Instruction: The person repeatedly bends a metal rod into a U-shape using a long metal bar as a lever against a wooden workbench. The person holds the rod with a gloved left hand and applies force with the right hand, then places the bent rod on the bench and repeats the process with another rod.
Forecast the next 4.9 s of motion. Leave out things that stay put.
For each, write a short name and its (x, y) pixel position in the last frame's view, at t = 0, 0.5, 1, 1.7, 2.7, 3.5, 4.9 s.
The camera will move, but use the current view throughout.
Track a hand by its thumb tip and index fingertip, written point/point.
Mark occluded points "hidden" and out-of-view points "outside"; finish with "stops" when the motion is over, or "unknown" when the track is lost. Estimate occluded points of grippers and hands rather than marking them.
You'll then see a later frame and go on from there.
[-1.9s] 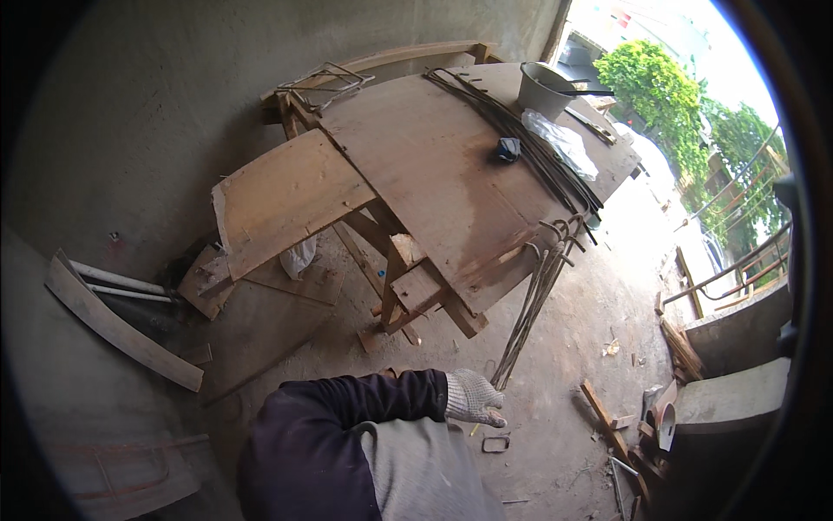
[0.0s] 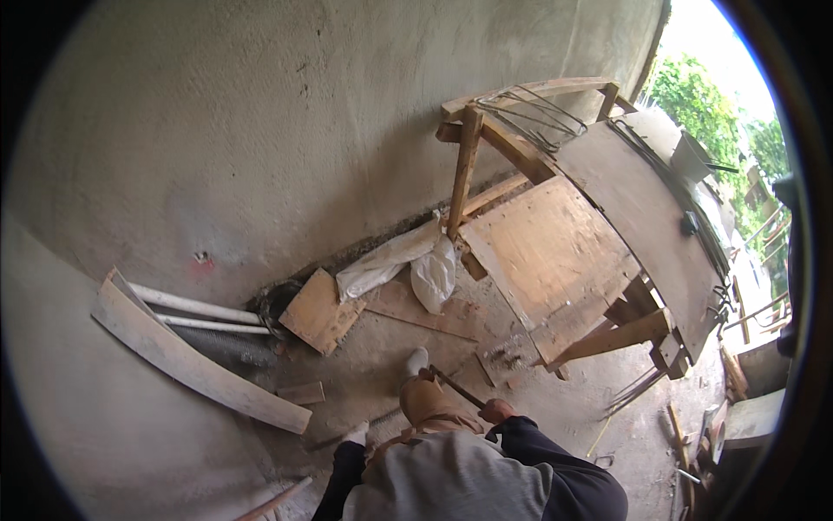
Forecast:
long steel bending bar: (461, 389) (459, 387) (442, 392) hidden (566, 289) (557, 266) (557, 266)
rectangular bent rebar stirrup: (534, 112) (534, 112) (534, 112) (534, 112) (534, 126) (534, 114) (508, 105)
left hand: (368, 428)/(365, 431) (317, 337)/(318, 344) (436, 150)/(432, 160) (551, 116)/(543, 98) (489, 111)/(481, 106) (491, 130)/(486, 112) (487, 104)/(481, 104)
right hand: (480, 415)/(487, 416) (467, 416)/(471, 420) (417, 413)/(418, 418) (388, 372)/(377, 371) (550, 293)/(559, 305) (587, 152)/(580, 165) (522, 94)/(536, 104)

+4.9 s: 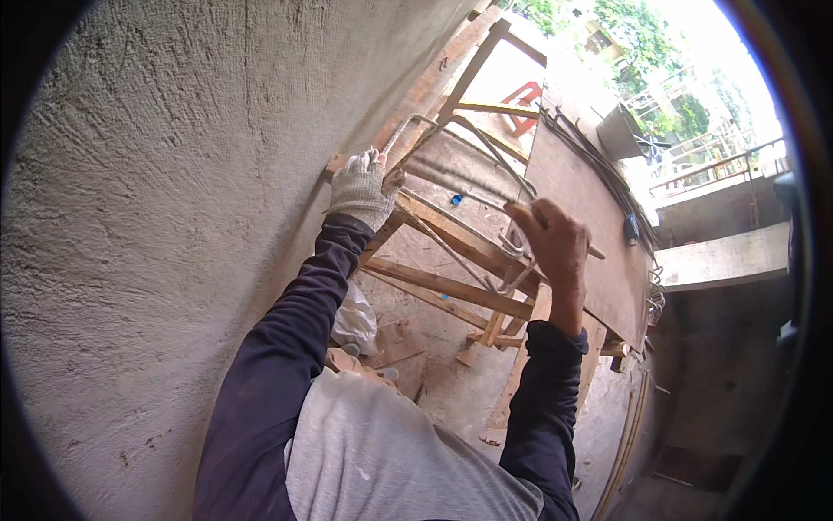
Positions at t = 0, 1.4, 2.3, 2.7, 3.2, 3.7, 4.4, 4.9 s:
rectangular bent rebar stirrup: (471, 208) (572, 430) (582, 447) (573, 460) (536, 507) (487, 514) (567, 461) (614, 441)
bunch of bent rebar stirrups: (449, 189) (475, 204) (489, 192) stops
left hand: (405, 175)/(377, 154) (465, 231)/(464, 247) (496, 282)/(479, 298) (550, 380)/(552, 357) (514, 368)/(512, 349) (517, 365)/(501, 336) (473, 340)/(439, 323) (576, 463)/(575, 441)
right hand: (514, 209)/(534, 221) (585, 471)/(570, 479) (574, 488)/(554, 489) (556, 496)/(538, 498) (519, 520)/(502, 520) outside (564, 470)/(556, 473) (609, 461)/(608, 457)

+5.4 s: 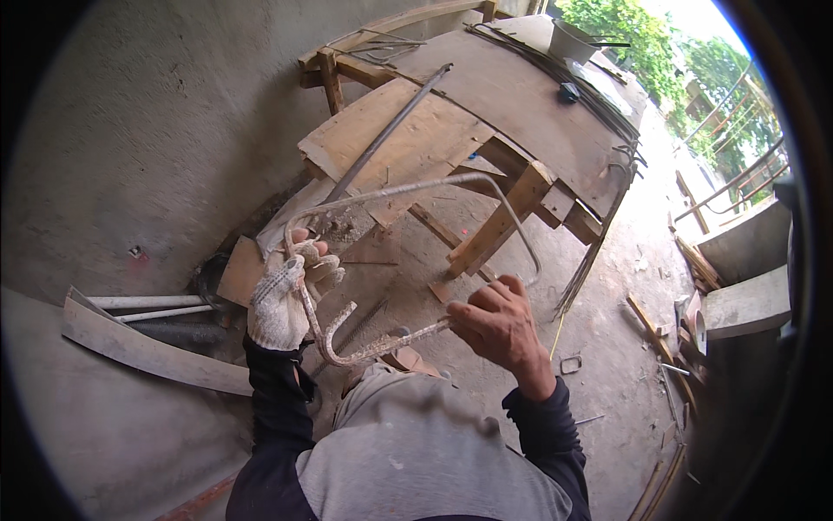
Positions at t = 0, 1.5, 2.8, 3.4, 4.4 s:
rectangular bent rebar stirrup: (410, 260) hidden (441, 193) (499, 269) (435, 270)
left hand: (289, 262)/(302, 236) (256, 170)/(289, 168) (389, 219)/(387, 165) (458, 214)/(455, 236) (369, 256)/(380, 279)
right hand: (456, 323)/(455, 315) (337, 254)/(334, 224) (530, 296)/(510, 271) (526, 340)/(501, 325) (495, 253)/(496, 252)

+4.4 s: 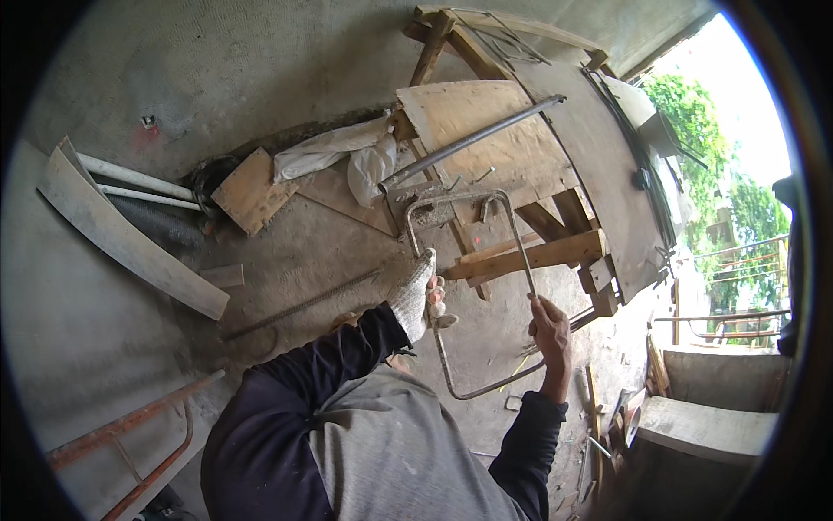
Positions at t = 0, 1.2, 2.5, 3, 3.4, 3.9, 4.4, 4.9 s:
long steel bending bar: (471, 138) (471, 138) (471, 138) (483, 134) (523, 123) (560, 252) (551, 242) (570, 239)
rectangular bent rebar stirrup: (479, 293) (474, 297) (458, 279) (477, 297) (448, 286) (468, 289) stops
left hand: (426, 252)/(427, 280) (422, 250)/(424, 280) (479, 422)/(480, 402) (458, 402)/(451, 391) (466, 409)/(459, 400) (477, 406)/(459, 380) (484, 403)/(458, 380) (494, 403)/(468, 388)
right hand: (535, 301)/(532, 297) (530, 312)/(528, 306) (433, 161)/(435, 152) (385, 161)/(400, 174) (487, 127)/(485, 129) (556, 340)/(555, 329) (550, 322)/(552, 313) (578, 307)/(579, 327)

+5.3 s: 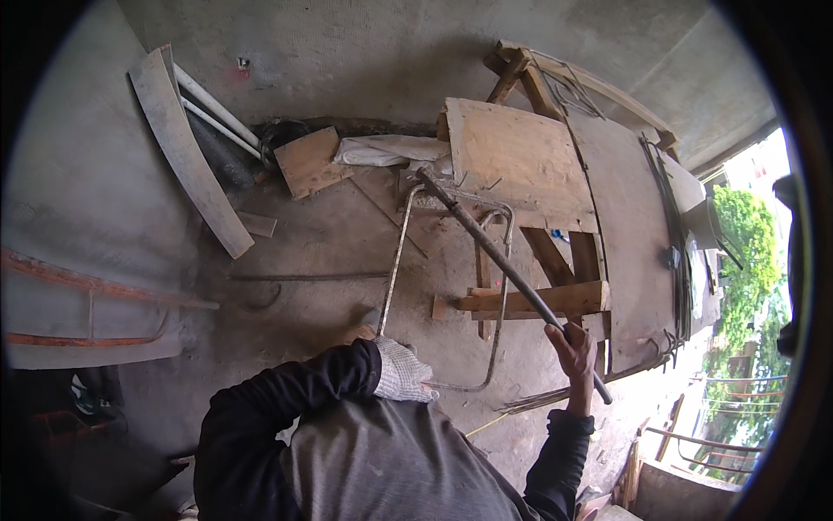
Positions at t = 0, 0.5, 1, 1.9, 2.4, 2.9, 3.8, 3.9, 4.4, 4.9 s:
long steel bending bar: (515, 279) (539, 237) (546, 260) (545, 272) (535, 262) (541, 275) (463, 348) (462, 350) (475, 338) (479, 330)
rectangular bent rebar stirrup: (449, 287) (446, 290) (440, 279) (451, 280) (442, 286) (433, 290) (338, 270) (348, 269) (369, 275) (365, 273)
left hand: (432, 396)/(415, 379) (425, 387)/(413, 372) (407, 382)/(395, 366) (483, 376)/(451, 367) (466, 380)/(450, 370) (438, 396)/(428, 383) (296, 297)/(295, 263) (289, 247)/(287, 229) (283, 247)/(275, 282) (276, 241)/(266, 277)
right hand: (549, 328)/(565, 347) (573, 256)/(585, 272) (556, 272)/(574, 285) (608, 297)/(607, 323) (614, 304)/(608, 327) (609, 365)/(614, 363) (459, 465)/(447, 487) (450, 455)/(447, 485) (480, 414)/(491, 441) (492, 400)/(503, 421)

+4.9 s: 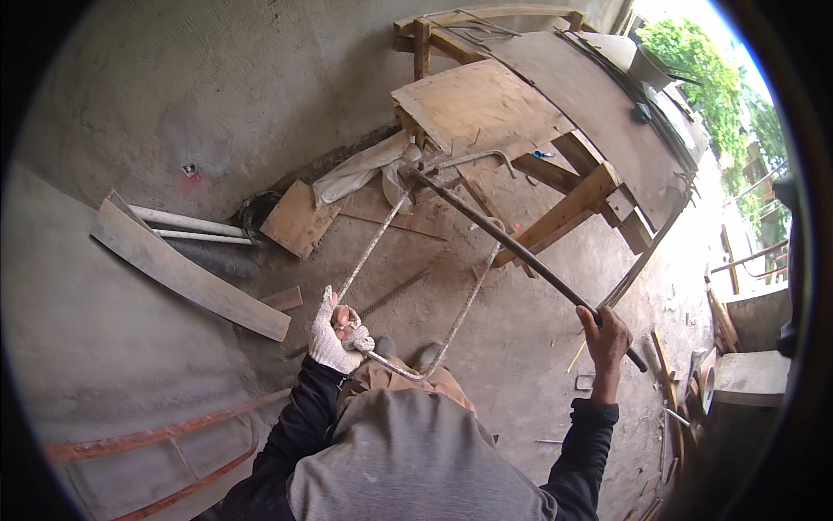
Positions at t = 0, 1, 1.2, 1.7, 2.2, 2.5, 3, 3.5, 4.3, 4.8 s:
long steel bending bar: (534, 263) (516, 296) (516, 295) (458, 319) (466, 322) (493, 312) (450, 320) (451, 329) (438, 328) (449, 287)
rectangular bent rebar stirrup: (419, 271) (410, 271) (401, 274) (355, 256) (369, 254) (381, 254) (373, 246) (373, 250) (374, 245) (382, 229)
left hand: (327, 290)/(337, 325) (332, 274)/(331, 313) (336, 267)/(331, 305) (308, 218)/(289, 247) (301, 237)/(311, 259) (302, 237)/(309, 260) (294, 231)/(299, 253) (305, 223)/(303, 248) (302, 220)/(301, 244) (295, 220)/(301, 241)
right hand: (580, 311)/(599, 323) (557, 389)/(563, 417) (543, 401)/(551, 428) (432, 438)/(432, 467) (453, 415)/(458, 448) (508, 401)/(518, 434) (453, 405)/(460, 436) (438, 403)/(443, 438) (420, 398)/(427, 430) (442, 313)/(451, 328)

